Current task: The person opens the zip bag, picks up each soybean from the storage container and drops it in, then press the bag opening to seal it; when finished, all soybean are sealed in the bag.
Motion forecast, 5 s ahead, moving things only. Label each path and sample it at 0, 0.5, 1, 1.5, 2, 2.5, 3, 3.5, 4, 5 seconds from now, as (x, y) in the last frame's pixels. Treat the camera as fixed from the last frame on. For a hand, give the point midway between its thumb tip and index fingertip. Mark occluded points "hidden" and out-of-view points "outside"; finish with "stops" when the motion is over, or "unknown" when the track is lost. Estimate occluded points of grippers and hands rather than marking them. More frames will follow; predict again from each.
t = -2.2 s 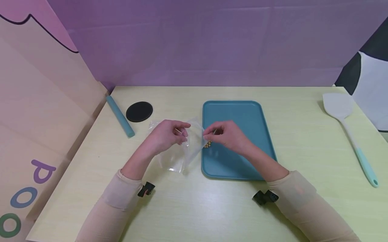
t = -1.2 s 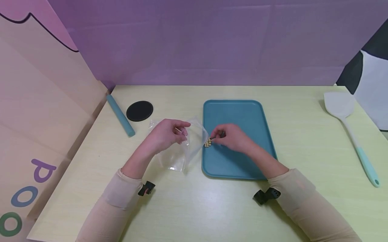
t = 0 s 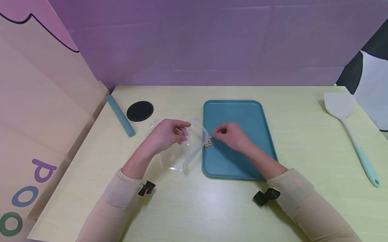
small yellow soybean: (213, 136) (206, 130) hidden hidden hidden hidden hidden hidden hidden hidden
small yellow soybean: hidden hidden hidden hidden hidden hidden (209, 145) (209, 145) (210, 143) (207, 130)
right hand: (220, 135) (213, 132) (211, 139) (214, 130) (216, 141) (217, 144) (217, 145) (217, 146) (218, 145) (213, 132)

